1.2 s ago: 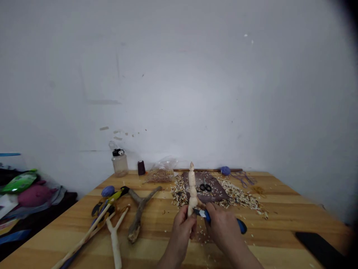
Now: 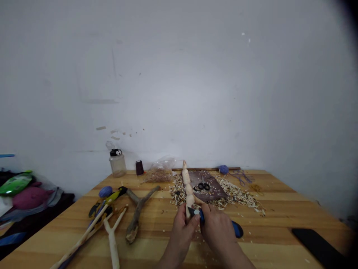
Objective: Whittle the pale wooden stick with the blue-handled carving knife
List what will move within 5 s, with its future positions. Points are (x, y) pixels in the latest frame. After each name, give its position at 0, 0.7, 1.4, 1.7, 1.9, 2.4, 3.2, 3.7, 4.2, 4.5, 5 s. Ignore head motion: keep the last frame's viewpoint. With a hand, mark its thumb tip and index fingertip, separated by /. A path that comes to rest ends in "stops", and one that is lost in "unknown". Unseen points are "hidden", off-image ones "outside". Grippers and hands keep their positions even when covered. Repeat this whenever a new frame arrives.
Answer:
pale carved forked stick: (190, 200) (191, 201) (186, 199) (192, 203) (190, 202) (178, 202) (186, 207) (186, 208) (185, 210) (185, 206) (188, 204)
blue-handled carving knife: (213, 221) (212, 222) (209, 218) (226, 208) (228, 208) (216, 216) (210, 212) (211, 209) (210, 212) (207, 215) (205, 215)
left hand: (200, 214)/(195, 205) (199, 216)/(196, 207) (187, 204)/(187, 200) (190, 210)/(189, 208) (187, 208)/(185, 203) (177, 200)/(183, 198) (186, 208)/(190, 205) (184, 209)/(184, 199) (183, 203)/(186, 204) (183, 206)/(182, 200) (188, 206)/(188, 202)
right hand: (206, 216)/(202, 212) (203, 217)/(200, 211) (203, 219)/(204, 225) (224, 194)/(216, 186) (221, 194)/(219, 193) (208, 200)/(206, 203) (204, 211)/(201, 209) (203, 210)/(206, 207) (202, 204)/(200, 201) (209, 201)/(202, 213) (197, 214)/(194, 209)

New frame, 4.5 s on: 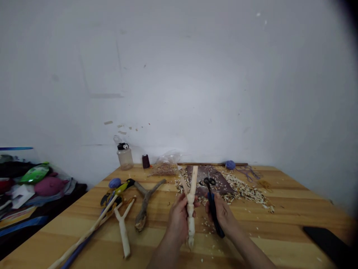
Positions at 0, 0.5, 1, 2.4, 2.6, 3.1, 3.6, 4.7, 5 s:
left hand: (189, 199)/(188, 193) (195, 200)/(194, 195) (198, 209)/(195, 206) unknown
right hand: (215, 195)/(208, 207) (203, 207)/(200, 202) (214, 210)/(207, 204) (211, 211)/(205, 208) (212, 212)/(205, 207) (213, 209)/(207, 206) (213, 208)/(208, 206) (213, 211)/(208, 208) (213, 213)/(208, 208)

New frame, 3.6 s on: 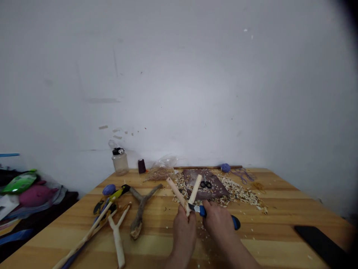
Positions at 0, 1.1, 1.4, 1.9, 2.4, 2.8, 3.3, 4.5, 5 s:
blue-handled carving knife: (212, 214) (213, 215) (212, 217) (211, 217) (210, 218) (208, 213) (201, 218) (210, 217) (209, 217)
right hand: (210, 212)/(205, 209) (210, 215)/(205, 211) (210, 216)/(204, 212) (208, 217)/(204, 213) (207, 215)/(203, 215) (205, 211)/(202, 211) (194, 218)/(190, 220) (207, 215)/(203, 214) (204, 214)/(200, 214)

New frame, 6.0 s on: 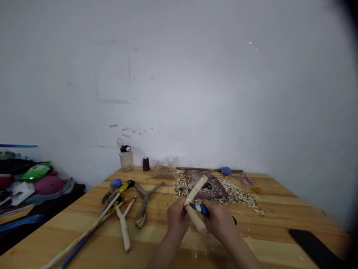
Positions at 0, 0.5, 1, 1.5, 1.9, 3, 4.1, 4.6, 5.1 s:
right hand: (207, 213)/(203, 211) (208, 214)/(204, 210) (207, 211)/(202, 211) (200, 213)/(202, 217) (209, 216)/(207, 216) (208, 212)/(204, 213) (205, 215)/(201, 214) (209, 214)/(203, 210) (208, 213)/(204, 211)

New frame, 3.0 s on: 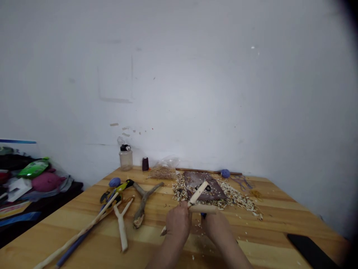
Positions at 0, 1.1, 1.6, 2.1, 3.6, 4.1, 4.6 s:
blue-handled carving knife: (209, 219) (206, 216) (210, 216) (210, 216) (207, 219) (205, 213) (204, 213)
right hand: (206, 214)/(202, 215) (203, 216)/(200, 216) (207, 216)/(202, 212) (207, 215)/(203, 213) (196, 217)/(198, 215) (198, 209)/(198, 215) (198, 209)/(199, 214)

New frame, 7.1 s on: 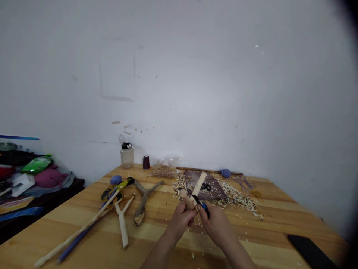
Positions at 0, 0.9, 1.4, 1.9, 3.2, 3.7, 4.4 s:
pale carved forked stick: (191, 203) (191, 205) (192, 206) (193, 209) (192, 207) (191, 207) (193, 211)
blue-handled carving knife: (208, 211) (206, 212) (210, 221) hidden (209, 213) (207, 212) (217, 230)

